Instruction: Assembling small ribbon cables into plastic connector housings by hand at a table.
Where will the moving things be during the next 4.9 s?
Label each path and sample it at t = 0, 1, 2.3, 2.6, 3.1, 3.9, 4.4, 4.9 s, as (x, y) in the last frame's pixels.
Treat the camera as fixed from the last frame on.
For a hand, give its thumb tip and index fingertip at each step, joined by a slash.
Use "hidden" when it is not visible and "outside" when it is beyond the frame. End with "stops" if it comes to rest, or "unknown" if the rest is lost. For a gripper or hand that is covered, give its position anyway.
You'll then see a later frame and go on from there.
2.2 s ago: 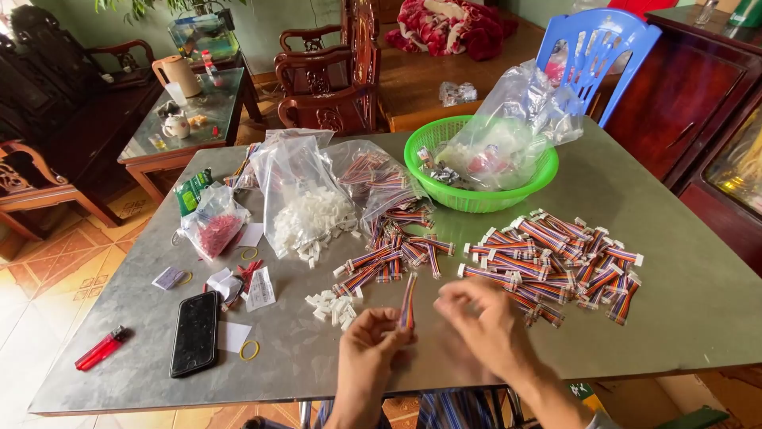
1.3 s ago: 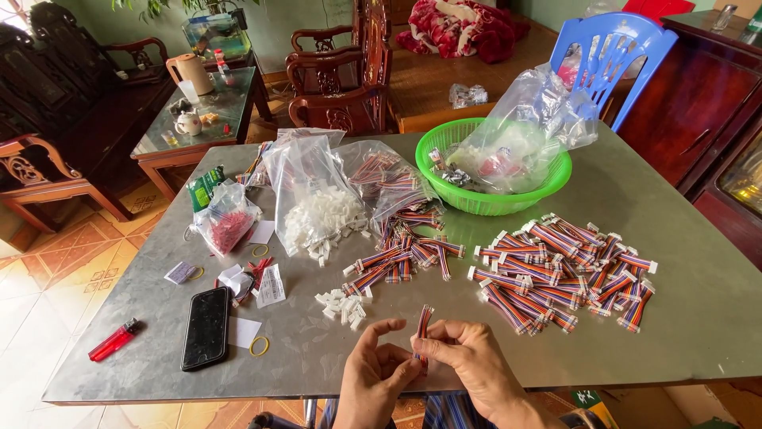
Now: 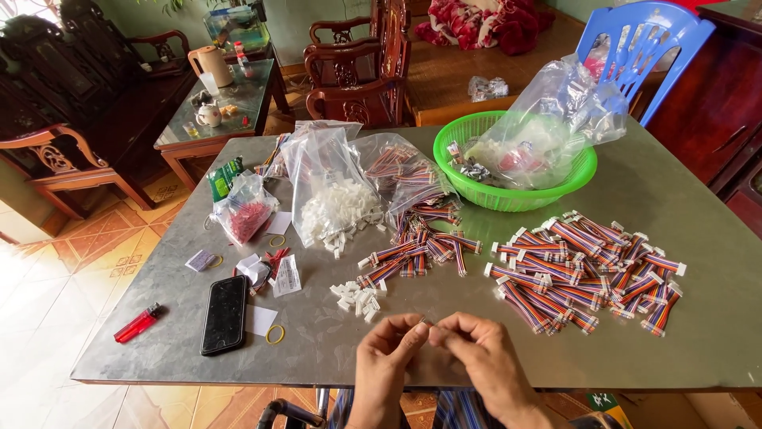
multicolored ribbon cable: (436, 336) (441, 321) (441, 333) (444, 338) stops
right hand: (428, 334)/(431, 347) (438, 321)/(432, 329) (435, 332)/(436, 347) (437, 335)/(441, 355) (437, 341)/(442, 361) (440, 342)/(449, 360) (440, 342)/(448, 359) (440, 336)/(443, 351)

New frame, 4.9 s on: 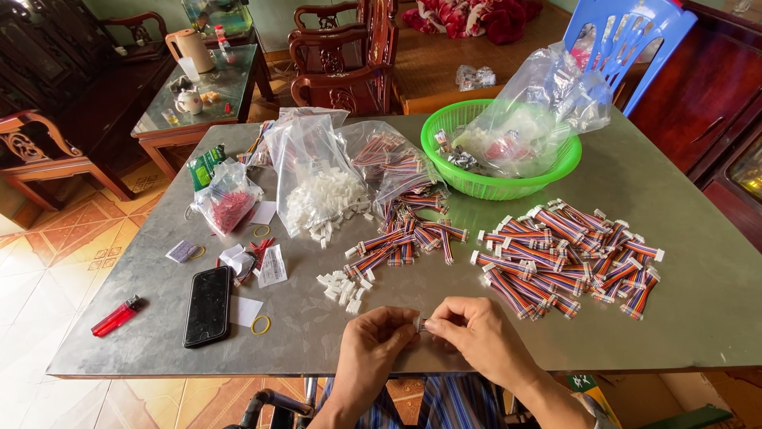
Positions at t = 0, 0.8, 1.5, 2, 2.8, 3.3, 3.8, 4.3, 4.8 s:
multicolored ribbon cable: (432, 325) (434, 327) (423, 325) (419, 323) (483, 280) (482, 281) (485, 287) stops
multicolored ribbon cable: hidden hidden hidden hidden hidden (369, 242) (428, 291) (429, 324) (432, 355)
white plastic connector housing: (418, 323) (416, 325) (411, 321) (435, 299) (467, 271) stops
left hand: (413, 327)/(419, 319) (411, 327)/(419, 318) (408, 313)/(414, 326) (408, 314)/(409, 332) (359, 252)/(364, 240) (366, 238)/(364, 248) (419, 312)/(403, 303) (426, 345)/(413, 326) (423, 326)/(421, 331)
right hand: (427, 323)/(430, 338) (422, 333)/(428, 344) (414, 331)/(414, 332) (414, 324)/(413, 336) (470, 286)/(478, 271) (469, 289)/(477, 273) (418, 315)/(415, 315) (423, 314)/(425, 319) (419, 335)/(426, 350)

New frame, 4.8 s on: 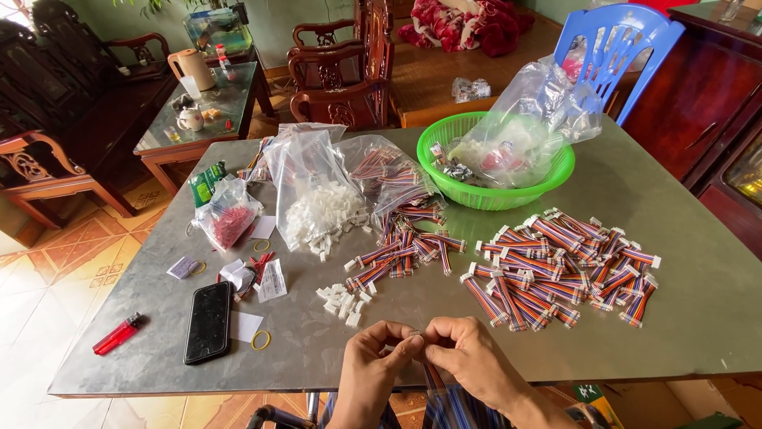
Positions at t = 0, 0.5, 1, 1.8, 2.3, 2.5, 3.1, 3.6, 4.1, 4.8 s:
multicolored ribbon cable: (431, 367) (416, 338) (424, 319) (426, 327) (428, 322) (426, 328) (426, 328) (427, 331) (427, 338) (427, 340)
left hand: (421, 338)/(419, 343) (405, 322)/(406, 332) (367, 324)/(352, 320) (409, 332)/(408, 325) (405, 326)/(403, 325) (399, 323)/(395, 319) (401, 323)/(407, 314) (404, 326)/(411, 319) (406, 330)/(414, 327) (407, 337)/(416, 327)
right hand: (417, 347)/(425, 362) (410, 336)/(412, 349) (423, 322)/(428, 337) (422, 328)/(417, 338) (427, 325)/(420, 329) (422, 329)/(419, 341) (424, 330)/(422, 340) (422, 333)/(422, 344) (422, 335)/(427, 355) (424, 336)/(426, 356)

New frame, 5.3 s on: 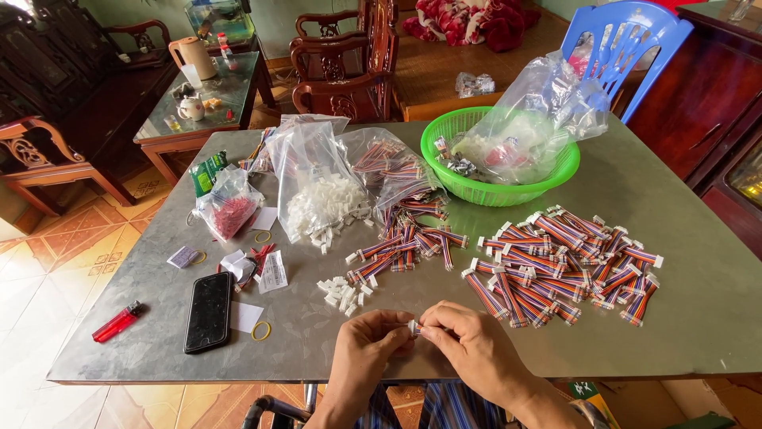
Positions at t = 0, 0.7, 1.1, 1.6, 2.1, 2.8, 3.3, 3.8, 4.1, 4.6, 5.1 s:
multicolored ribbon cable: (426, 330) (433, 328) (437, 331) (435, 331) (430, 331) (421, 330) (422, 331) (473, 298) (485, 288) (487, 296) (489, 306)
multicolored ribbon cable: hidden hidden hidden hidden hidden hidden hidden hidden (377, 263) (434, 284) (427, 305)
white plastic connector housing: (413, 327) (419, 326) (417, 327) (416, 328) (415, 328) hidden hidden (454, 286) (470, 272) (467, 279) (464, 289)
left hand: (408, 329)/(414, 321) (414, 327)/(420, 319) (411, 329)/(422, 320) (411, 329)/(419, 319) (411, 328)/(418, 320) (409, 322)/(413, 337) (407, 321)/(406, 339) (376, 284)/(372, 268) (383, 268)/(367, 272) (421, 305)/(412, 297) (422, 325)/(423, 330)
right hand: (423, 329)/(423, 338) (428, 328)/(426, 336) (425, 338)/(432, 343) (423, 338)/(431, 351) (421, 337)/(423, 346) (417, 329)/(416, 343) (413, 336)/(419, 350) (455, 295)/(463, 304) (474, 292)/(487, 290) (438, 303)/(441, 291) (419, 323)/(416, 325)

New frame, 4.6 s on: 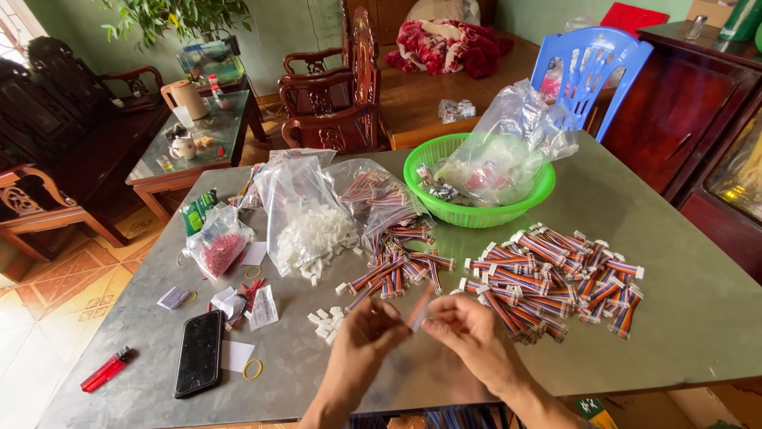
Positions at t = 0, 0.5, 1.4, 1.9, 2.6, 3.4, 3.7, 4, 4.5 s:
multicolored ribbon cable: (419, 309) (413, 331) (409, 382) (415, 384) (415, 345) (424, 332) (421, 344) stops
white plastic connector housing: hidden (370, 309) (370, 309) (370, 309) (370, 309) (395, 325) (399, 340) stops
left hand: (407, 331)/(398, 323) (411, 352)/(413, 357) (404, 352)/(402, 358) (407, 359)/(399, 364) (404, 334)/(404, 345) (399, 330)/(394, 324) (394, 341)/(401, 330) (395, 343)/(402, 332) (396, 345)/(404, 336)
right hand: (424, 327)/(427, 315) (406, 350)/(403, 351) (397, 365)/(395, 373) (400, 367)/(408, 380) (412, 344)/(410, 357) (422, 335)/(422, 345) (414, 346)/(413, 355) (412, 349)/(413, 359) (413, 348)/(419, 364)

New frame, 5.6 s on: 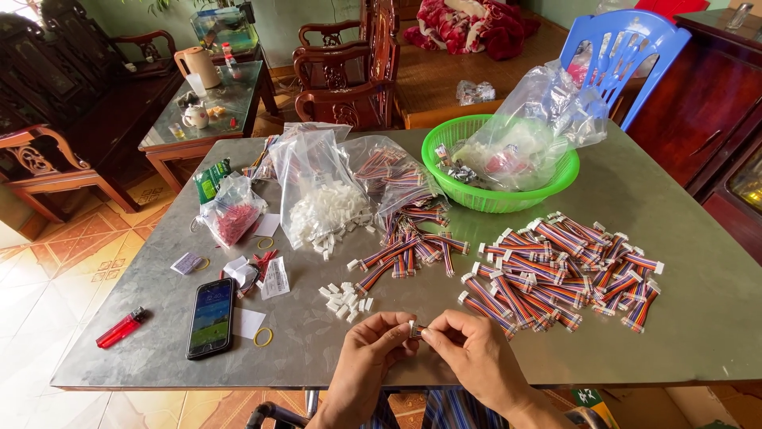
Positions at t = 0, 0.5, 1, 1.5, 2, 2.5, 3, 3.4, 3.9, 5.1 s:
multicolored ribbon cable: (429, 332) (431, 329) (429, 332) (426, 329) (421, 341) (420, 347) (445, 322) (440, 324) (438, 330) (439, 338)
left hand: (410, 327)/(414, 323) (407, 324)/(413, 319) (409, 325)/(415, 320) (419, 327)/(419, 325) (418, 330)/(413, 337) (410, 341)/(410, 351) (414, 322)/(415, 313) (410, 317)/(417, 320) (413, 321)/(418, 318) (417, 338)/(426, 329)
right hand: (425, 332)/(431, 348) (425, 330)/(432, 345) (422, 331)/(427, 350) (424, 327)/(422, 340) (418, 341)/(413, 350) (417, 353)/(416, 359) (441, 324)/(443, 340) (439, 327)/(433, 334) (433, 333)/(428, 340) (435, 340)/(438, 358)

